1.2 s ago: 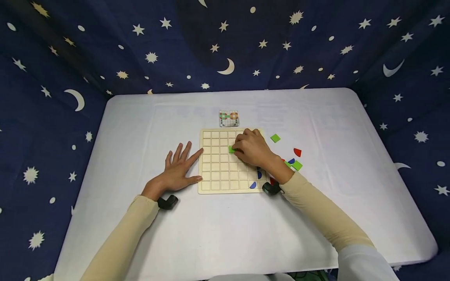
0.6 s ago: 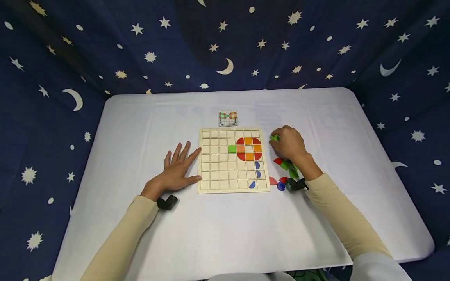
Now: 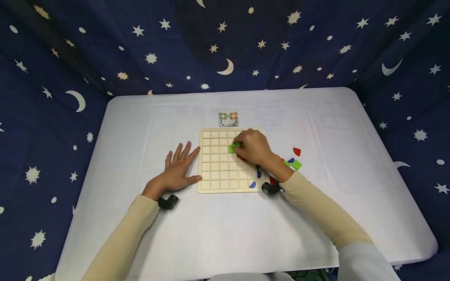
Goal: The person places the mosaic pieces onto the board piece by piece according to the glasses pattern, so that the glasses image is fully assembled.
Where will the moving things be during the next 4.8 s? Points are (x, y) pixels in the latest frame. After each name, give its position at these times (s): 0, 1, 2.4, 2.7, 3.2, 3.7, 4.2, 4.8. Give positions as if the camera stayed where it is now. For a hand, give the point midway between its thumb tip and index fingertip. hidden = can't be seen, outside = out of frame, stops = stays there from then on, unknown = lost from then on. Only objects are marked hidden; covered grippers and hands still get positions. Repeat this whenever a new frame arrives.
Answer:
green square tile: (236, 145) (224, 149) stops
red quarter-circle tile: (283, 160) (283, 160) (228, 135) (223, 141) stops
green square tile: (287, 164) (287, 164) (287, 164) (287, 164) (287, 164) (287, 164) (286, 166) (246, 146)
right hand: (235, 145) (231, 149) (227, 136) (221, 138) (237, 139) (295, 151) (289, 170) (249, 149)

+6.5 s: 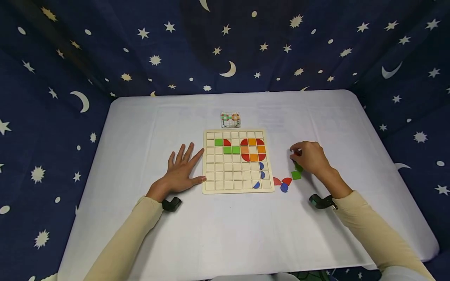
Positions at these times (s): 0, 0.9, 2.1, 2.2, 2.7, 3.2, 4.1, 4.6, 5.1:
red quarter-circle tile: (297, 151) (301, 160) (257, 148) (240, 145) (210, 144) stops
green square tile: (299, 167) (299, 167) (299, 167) (299, 167) (299, 167) (297, 167) (295, 168) (236, 155) (208, 150)
right hand: (293, 154) (303, 161) (258, 152) (239, 146) (209, 142) (230, 140) (296, 172) (237, 158) (209, 153)

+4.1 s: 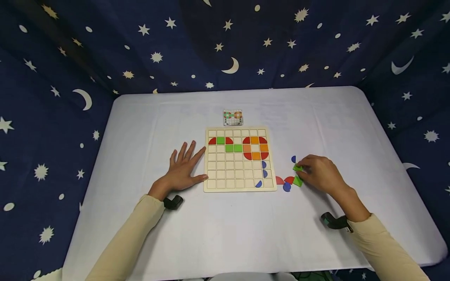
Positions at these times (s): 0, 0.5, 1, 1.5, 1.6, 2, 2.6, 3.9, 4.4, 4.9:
green square tile: (298, 168) (238, 154) (210, 149) stops
green square tile: (297, 181) (297, 181) (297, 181) (297, 181) (297, 181) (298, 181) (247, 165) (213, 157) stops
right hand: (299, 171) (239, 157) (211, 152) (240, 155) (261, 161) (294, 185) (246, 166) (228, 162) (215, 165) (212, 162)

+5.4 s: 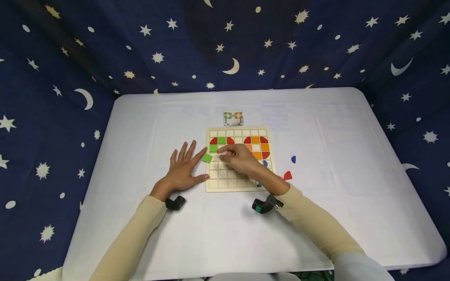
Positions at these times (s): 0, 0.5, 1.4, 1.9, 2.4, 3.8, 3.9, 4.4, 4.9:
green square tile: (207, 158) (207, 158) (207, 158) (207, 158) (207, 158) (223, 157) stops
red quarter-circle tile: (288, 176) (288, 176) (259, 161) (213, 158) stops
right hand: (219, 156) (284, 159) (260, 163) (214, 160) (210, 157) (223, 161) (222, 161) (240, 158) (281, 182)

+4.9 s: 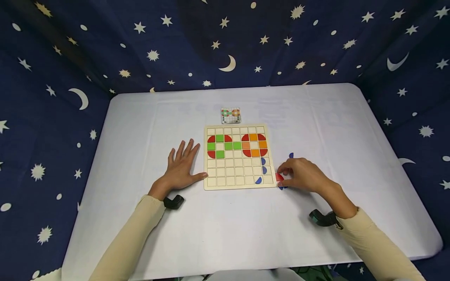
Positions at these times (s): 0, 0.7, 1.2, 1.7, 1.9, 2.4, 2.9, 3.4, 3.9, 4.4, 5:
red quarter-circle tile: (279, 177) (281, 178) (242, 152) (228, 155) (227, 155) (227, 155) (233, 152) stops
blue half-circle tile: (291, 155) (291, 155) (291, 155) (291, 155) (291, 155) (291, 155) (291, 155) (290, 156) (283, 155) (215, 162) (217, 162)
right hand: (279, 179) (281, 179) (244, 153) (230, 153) (226, 154) (226, 156) (245, 153) (290, 158) (282, 156) (215, 162) (216, 161)

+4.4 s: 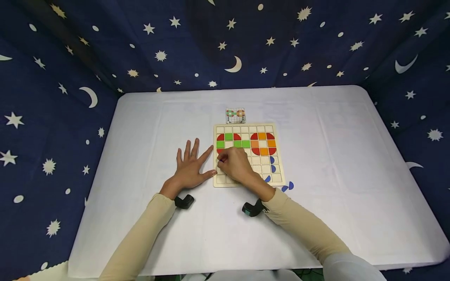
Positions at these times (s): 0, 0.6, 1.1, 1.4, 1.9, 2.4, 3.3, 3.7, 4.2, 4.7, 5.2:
blue half-circle tile: (285, 188) (285, 188) (285, 188) (285, 188) (282, 190) (265, 185) (232, 176) (223, 170) stops
right hand: (219, 161) (220, 160) (262, 173) (283, 191) (283, 195) (283, 197) (232, 175) (221, 169) (221, 171) (230, 168) (291, 185)

